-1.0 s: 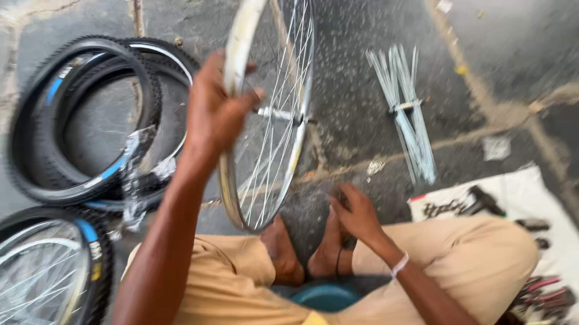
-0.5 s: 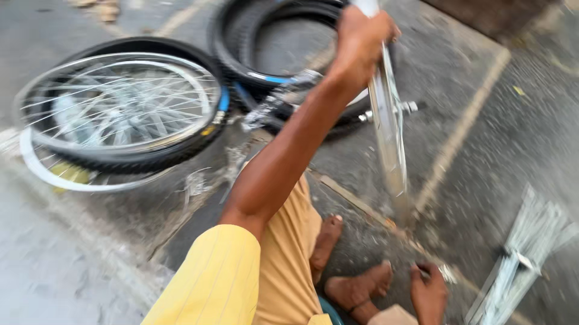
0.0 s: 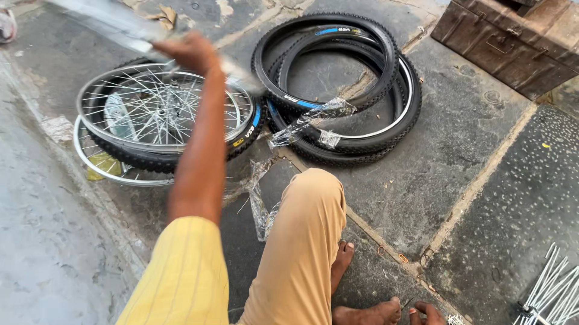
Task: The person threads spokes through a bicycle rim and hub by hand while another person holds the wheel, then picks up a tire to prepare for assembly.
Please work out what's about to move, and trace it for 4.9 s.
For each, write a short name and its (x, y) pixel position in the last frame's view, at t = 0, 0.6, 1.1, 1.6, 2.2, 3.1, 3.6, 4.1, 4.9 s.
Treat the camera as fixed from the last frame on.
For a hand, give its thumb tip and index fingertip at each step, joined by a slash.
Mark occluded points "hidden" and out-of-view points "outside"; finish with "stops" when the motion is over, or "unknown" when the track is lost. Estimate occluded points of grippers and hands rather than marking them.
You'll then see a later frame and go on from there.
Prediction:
silver spoked bicycle wheel: (154, 43) (170, 82) (251, 104) stops
black tire bundled with silver rim: (346, 90) (346, 90) (346, 90) (388, 75) outside (558, 183) (564, 174) (525, 149) (544, 164)
black tire with blue label: (324, 63) (324, 63) (324, 63) (324, 63) outside (431, 72) stops
strip of clear plastic wrap: (308, 120) (308, 120) (308, 120) (353, 97) (371, 15) outside (330, 144) (359, 164) (359, 164)
left hand: (187, 42)/(145, 47) (203, 128)/(212, 136) (369, 164)/(370, 145) (383, 154)/(378, 134) (532, 46)/(513, 51) outside outside (438, 123)/(468, 107) (443, 101)/(449, 80)
right hand: (409, 294)/(417, 289) (392, 314)/(398, 307) (373, 307)/(376, 298) (365, 300)/(369, 294) (367, 295)/(373, 289) (444, 308)/(459, 307) (320, 189)/(326, 185) (462, 268)/(485, 280) outside

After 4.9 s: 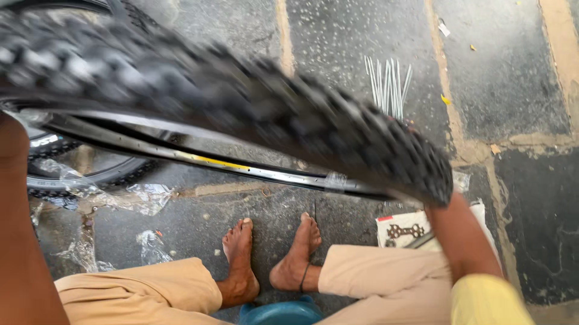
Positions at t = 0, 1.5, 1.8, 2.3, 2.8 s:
black tire bundled with silver rim: (217, 117) (249, 98) (234, 92) (252, 152) (233, 125)
left hand: (93, 103)/(81, 66) (227, 25)/(208, 9) outside/(191, 6) (237, 30)/(256, 56) (243, 85)/(287, 72)
right hand: (381, 131)/(374, 133) (142, 254)/(158, 246) (195, 293)/(189, 283) (267, 258)/(302, 198) (366, 241)/(376, 234)

